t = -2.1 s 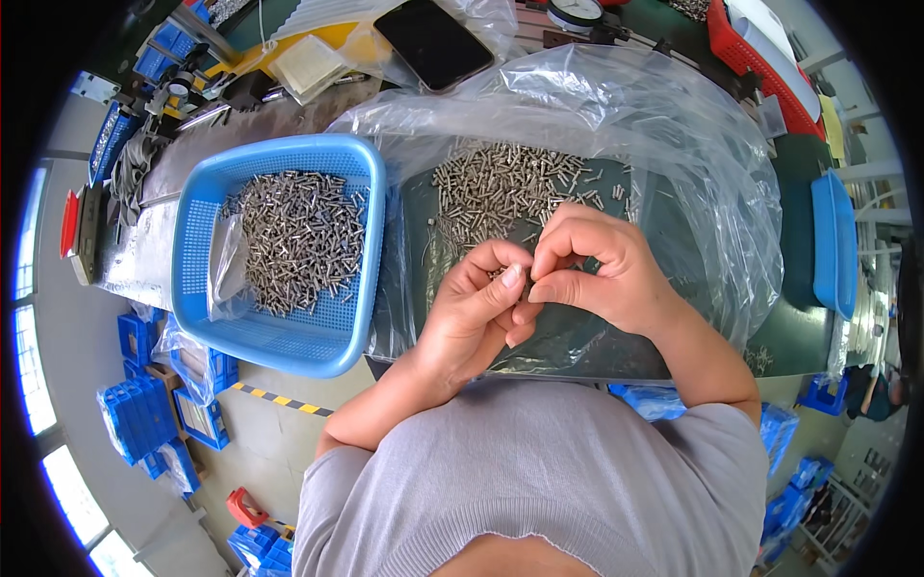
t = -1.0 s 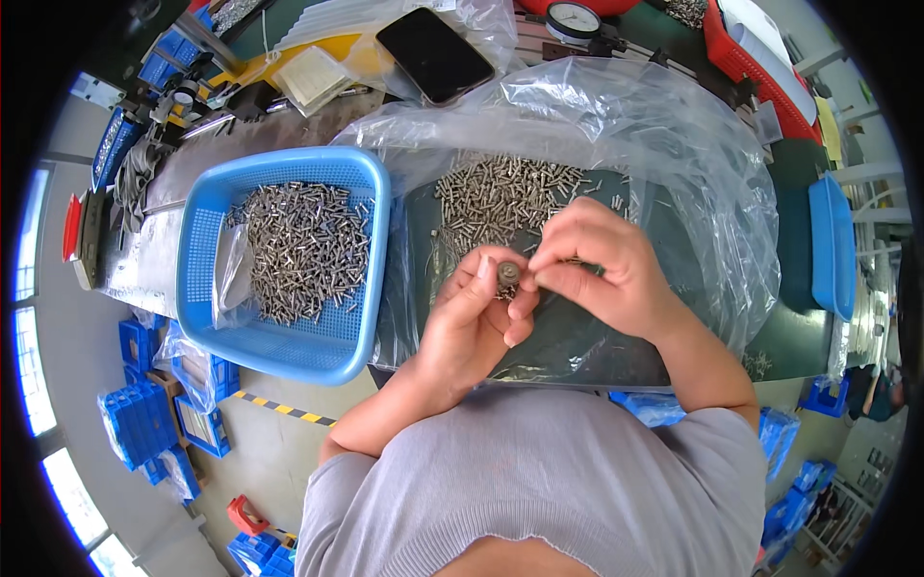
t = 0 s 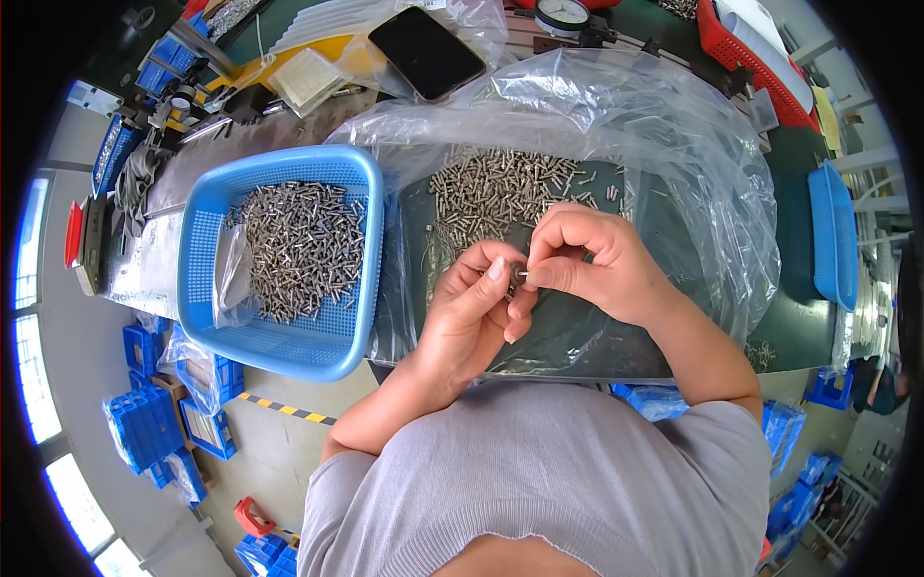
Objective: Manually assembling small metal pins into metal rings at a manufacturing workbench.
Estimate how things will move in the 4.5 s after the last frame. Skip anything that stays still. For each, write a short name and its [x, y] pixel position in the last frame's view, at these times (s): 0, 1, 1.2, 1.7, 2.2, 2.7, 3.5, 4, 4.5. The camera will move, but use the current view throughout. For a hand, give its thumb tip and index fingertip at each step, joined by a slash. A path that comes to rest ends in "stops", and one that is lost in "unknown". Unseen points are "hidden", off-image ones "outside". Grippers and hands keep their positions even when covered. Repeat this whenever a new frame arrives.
right hand: [533, 278]/[544, 268] [560, 248]/[560, 231] [544, 246]/[550, 233] [540, 259]/[540, 258] [528, 277]/[535, 258] [543, 234]/[546, 219] [539, 254]/[537, 259] [529, 283]/[533, 259] [572, 251]/[571, 234]

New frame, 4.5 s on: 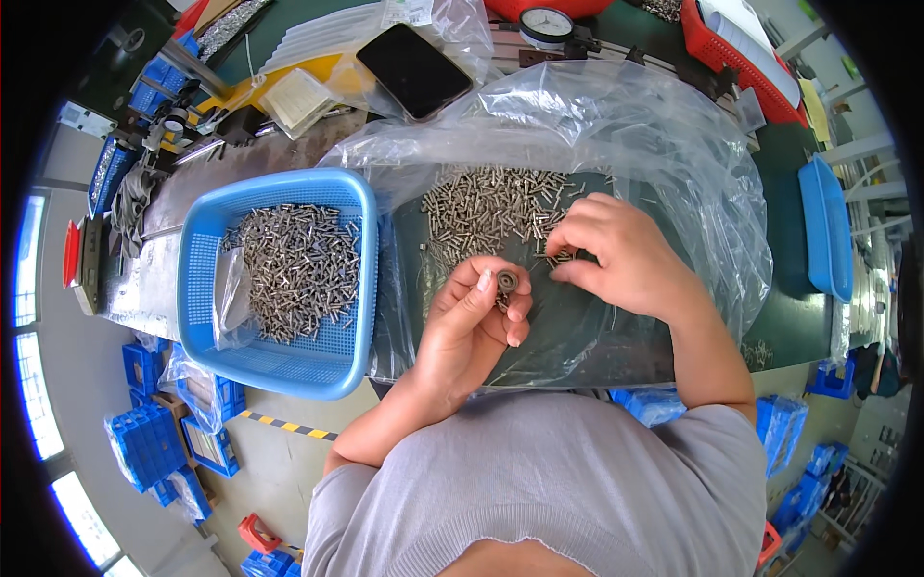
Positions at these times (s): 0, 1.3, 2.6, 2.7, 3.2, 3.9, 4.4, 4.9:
small metal ring: [507, 281] [515, 289] [512, 284] [509, 283] [511, 290] [507, 294] [493, 307] [505, 298]
handful of small metal pins: [501, 301] [508, 306] [507, 302] [503, 301] [502, 307] [500, 314] [490, 286] [486, 276]
left hand: [484, 273]/[508, 274] [494, 275]/[513, 273] [489, 276]/[512, 271] [488, 275]/[511, 269] [490, 274]/[514, 271] [487, 276]/[510, 281] [445, 255]/[510, 257] [439, 253]/[503, 236]
right hand: [565, 264]/[564, 248] [528, 284]/[528, 278] [533, 257]/[540, 246] [540, 258]/[545, 251] [523, 288]/[525, 275] [537, 243]/[538, 230] [541, 237]/[544, 228] [528, 303]/[516, 284]

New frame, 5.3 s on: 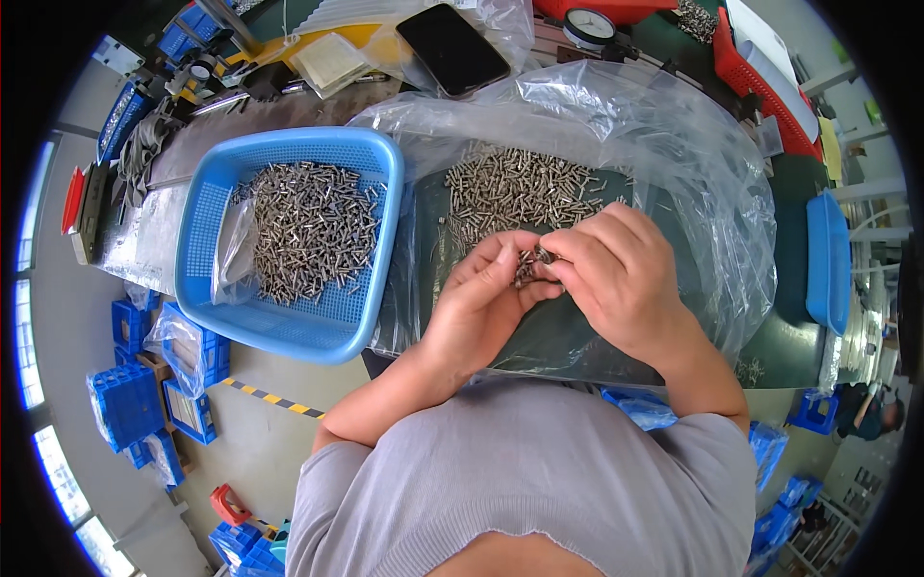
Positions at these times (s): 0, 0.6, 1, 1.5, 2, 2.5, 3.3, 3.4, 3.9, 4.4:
small metal ring: [546, 257] [537, 261] [532, 262] [537, 270] [539, 271] [540, 279] [533, 267] stops
handful of small metal pins: [525, 267] [508, 261] [507, 266] [511, 269] [510, 271] [515, 277] [523, 287] stops
left hand: [499, 243]/[538, 234] [523, 252]/[542, 243] [514, 261]/[533, 248] [524, 262]/[542, 253] [525, 265]/[540, 258] [523, 261]/[542, 270] [513, 251]/[539, 256] [514, 253]/[541, 258] [516, 256]/[540, 256] [510, 250]/[530, 255]
right hand: [565, 263]/[561, 245] [565, 270]/[550, 241] [568, 261]/[571, 250] [562, 264]/[551, 255] [552, 273]/[544, 256] [555, 282]/[562, 262] [571, 232]/[568, 217] [557, 237]/[559, 222] [550, 239]/[559, 230] [548, 259]/[548, 258]

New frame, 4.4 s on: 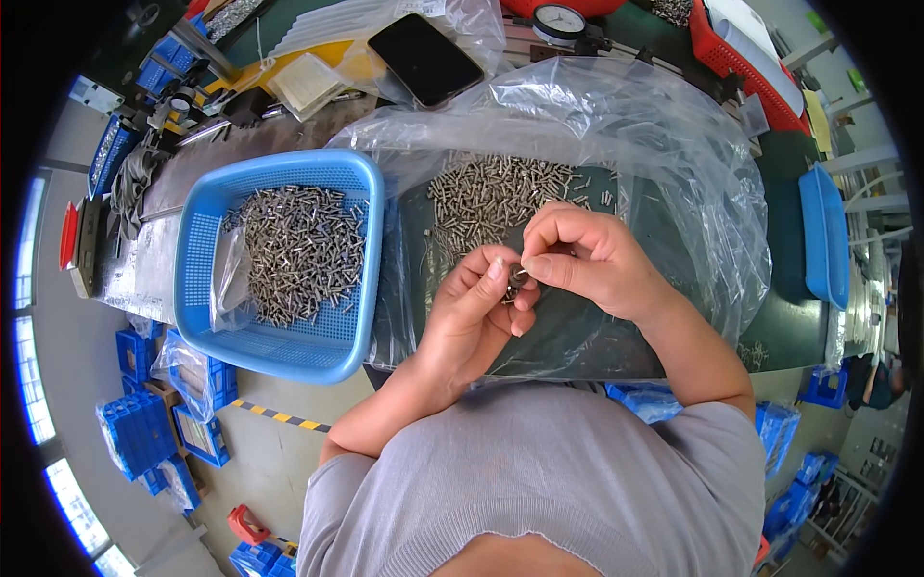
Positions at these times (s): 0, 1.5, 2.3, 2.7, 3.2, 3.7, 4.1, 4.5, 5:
right hand: [533, 263]/[534, 262] [531, 260]/[534, 250] [531, 276]/[533, 266] [536, 269]/[525, 248] [540, 284]/[539, 265] [557, 252]/[558, 239] [539, 261]/[537, 255] [534, 273]/[533, 264] [546, 277]/[549, 258]

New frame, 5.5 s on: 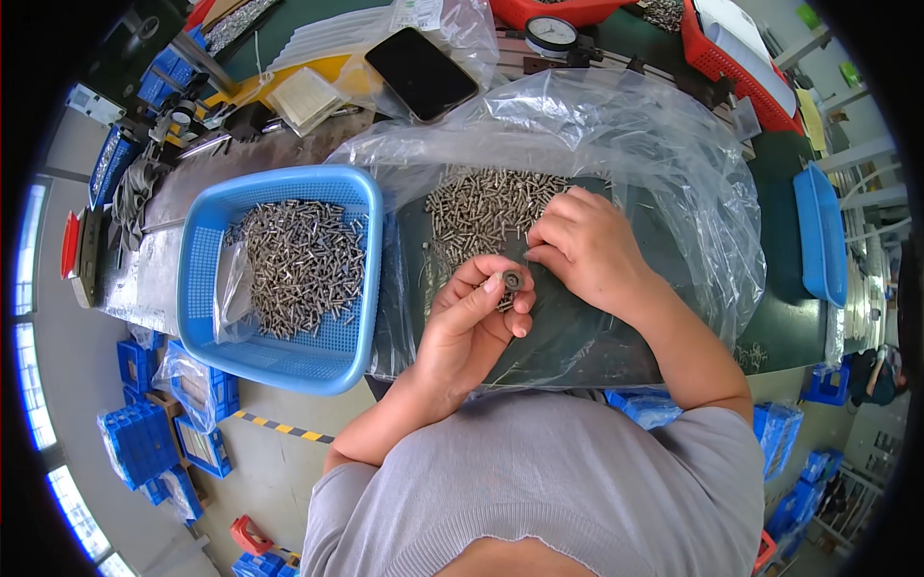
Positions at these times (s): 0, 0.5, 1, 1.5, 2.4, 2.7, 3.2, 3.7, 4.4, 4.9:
right hand: [541, 255]/[546, 240] [528, 270]/[530, 270] [525, 283]/[533, 272] [529, 292]/[535, 278] [529, 289]/[538, 270] [541, 265]/[540, 256] [534, 247]/[536, 234] [540, 247]/[541, 237] [528, 282]/[521, 274] [529, 295]/[532, 274]

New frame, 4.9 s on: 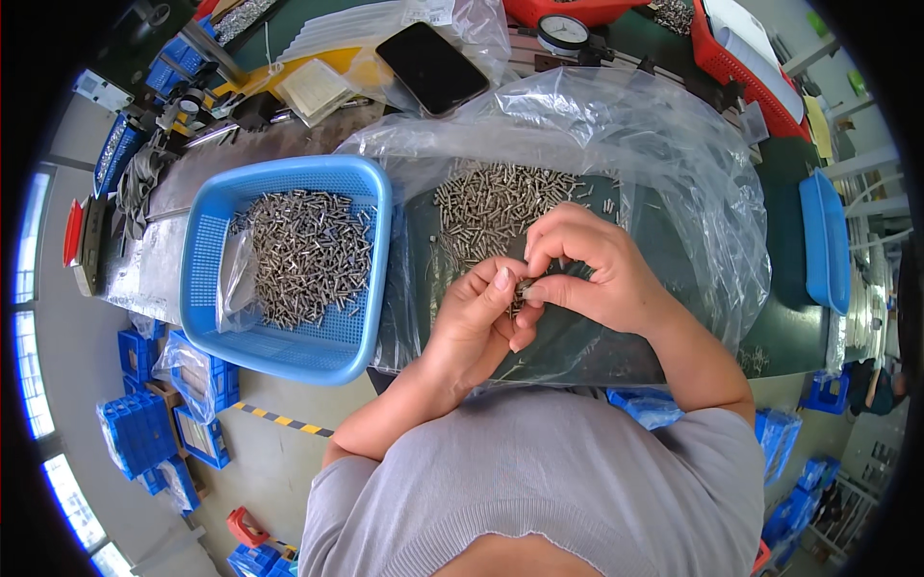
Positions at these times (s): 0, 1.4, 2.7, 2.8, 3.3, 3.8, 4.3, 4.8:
right hand: [536, 291]/[539, 270] [535, 271]/[534, 267] [546, 245]/[546, 234] [545, 242]/[549, 231] [535, 265]/[543, 268] [526, 288]/[531, 269] [550, 251]/[550, 236] [546, 247]/[547, 236]

